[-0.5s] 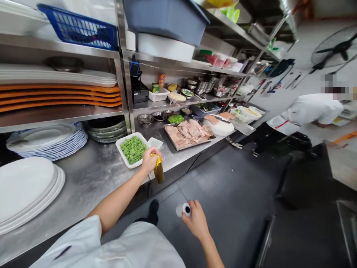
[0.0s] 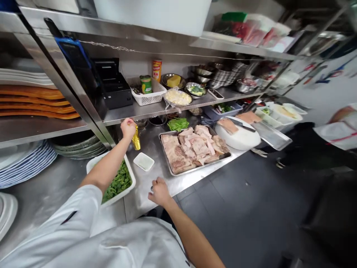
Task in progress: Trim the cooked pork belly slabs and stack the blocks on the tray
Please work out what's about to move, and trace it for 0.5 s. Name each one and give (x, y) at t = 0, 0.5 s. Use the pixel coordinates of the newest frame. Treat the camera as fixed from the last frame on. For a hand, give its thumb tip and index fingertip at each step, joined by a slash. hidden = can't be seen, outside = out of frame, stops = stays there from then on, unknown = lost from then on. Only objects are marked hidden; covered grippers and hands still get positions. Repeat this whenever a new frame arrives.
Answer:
gold foil sleeve: (136, 137) (131, 143)
white paper roll: (153, 191) (148, 184)
left hand: (135, 126)/(134, 124) (130, 132)/(128, 132)
right hand: (150, 194)/(153, 186) (148, 188)/(145, 178)

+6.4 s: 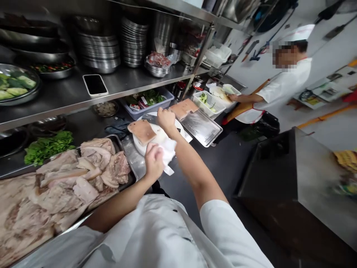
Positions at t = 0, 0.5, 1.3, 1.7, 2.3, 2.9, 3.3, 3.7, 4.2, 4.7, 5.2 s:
crumpled white paper: (166, 155) (145, 120) hidden hidden hidden hidden hidden hidden hidden hidden hidden
left hand: (167, 148)/(168, 153) (143, 115)/(148, 111) (117, 157)/(141, 151) unknown
right hand: (160, 114)/(159, 114) (131, 122)/(128, 121) (133, 136)/(132, 137) (121, 118)/(120, 110) outside outside unknown

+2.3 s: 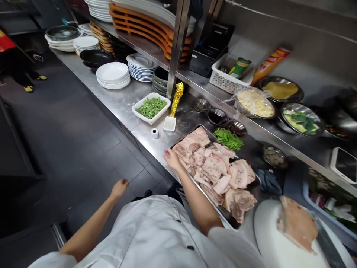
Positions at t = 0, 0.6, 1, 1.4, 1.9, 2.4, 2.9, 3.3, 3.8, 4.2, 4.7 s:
white paper roll: (155, 133) (152, 129) (157, 106) (159, 89) (153, 86) (157, 100) (160, 99) (170, 92) (178, 80) (167, 90) (162, 79)
right hand: (165, 155)/(164, 151) (154, 128)/(155, 126) (169, 104)/(170, 106) (152, 96)/(165, 81) (171, 91)/(176, 92) (190, 98)/(201, 96) (155, 102)/(162, 98) (166, 92)/(170, 87) (182, 73)/(183, 80) (174, 81)/(172, 91) (179, 100)/(180, 107)

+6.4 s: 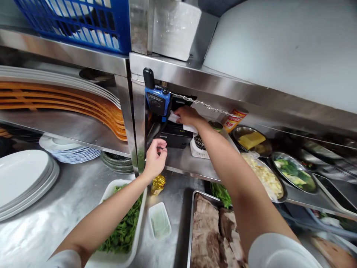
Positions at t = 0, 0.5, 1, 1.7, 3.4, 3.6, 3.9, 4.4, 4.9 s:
gold foil sleeve: (158, 185) (158, 185) (158, 185) (158, 185) (158, 185) (158, 185) (158, 185) (159, 181) (176, 187)
green can: (212, 132) (212, 132) (212, 132) (212, 132) hidden (184, 101) (182, 106) stops
white tub of chopped greens: (122, 222) (122, 222) (122, 222) (122, 222) (122, 222) (122, 222) (122, 222) (118, 219) (113, 215)
torn white paper strip: (190, 128) (188, 128) (197, 131) (209, 152) hidden (190, 120) (198, 133) (159, 209) (170, 224)
black printer lid: (183, 101) (183, 101) (181, 102) (178, 116) hidden hidden (173, 115) (173, 115) hidden
left hand: (167, 149)/(166, 144) (166, 150)/(168, 147) (186, 99)/(187, 96) (170, 124)/(177, 120) (166, 126)/(169, 123) (169, 121)/(168, 121) (166, 126)/(167, 124) (120, 214)/(122, 205) (81, 235)/(78, 239)
right hand: (178, 121)/(177, 119) (179, 122)/(175, 125) (178, 127)/(177, 127) (181, 136)/(174, 125) unknown

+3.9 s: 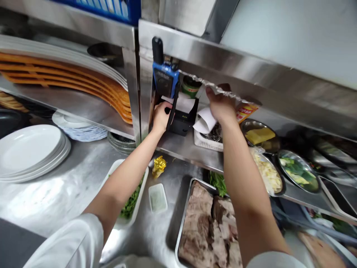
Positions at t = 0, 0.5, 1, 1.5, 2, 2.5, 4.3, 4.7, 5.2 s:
gold foil sleeve: (158, 167) (160, 164) (175, 170) (210, 156) (155, 242) (149, 253) (217, 113) (222, 115) (222, 115)
small white plastic container: (158, 198) (158, 198) (158, 198) (158, 198) hidden hidden (159, 191) (155, 206) (135, 222)
white tub of chopped greens: (127, 195) (120, 192) (117, 187) (114, 186) (117, 182) stops
torn white paper strip: (205, 121) (158, 187) (167, 199) (215, 200) outside outside hidden (202, 236) outside
left hand: (172, 111)/(174, 108) (123, 186)/(125, 179) (91, 198)/(88, 201) (130, 186)/(134, 173) (171, 197)/(163, 204) (168, 199)/(165, 208) (154, 199)/(150, 203) (141, 229)/(130, 234) (117, 231)/(105, 237)
right hand: (205, 92)/(208, 96) (152, 172)/(158, 165) (164, 177)/(169, 174) (200, 169)/(202, 162) (154, 235)/(157, 225) (152, 241)/(153, 226) (220, 114)/(222, 104) (204, 209)/(200, 202) (141, 260)/(145, 240)

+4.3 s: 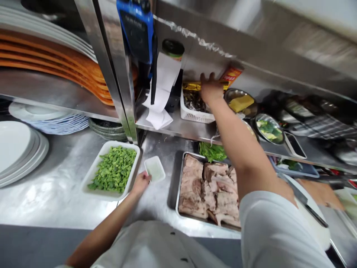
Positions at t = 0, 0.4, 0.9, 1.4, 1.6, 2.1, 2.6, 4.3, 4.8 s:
small white plastic container: (155, 170) (152, 176) (137, 195) (108, 178) stops
torn white paper strip: hidden (194, 191) (148, 261) (148, 255) outside outside outside hidden hidden
left hand: (151, 177)/(148, 181) (141, 198)/(132, 204) (120, 206)/(110, 214) (93, 181)/(94, 178) (130, 203)/(132, 200) (183, 243)/(184, 245) (246, 258)/(246, 256) unknown
right hand: (203, 86)/(204, 75) (194, 170)/(191, 166) (147, 221)/(147, 208) (168, 236)/(164, 235) outside outside outside unknown

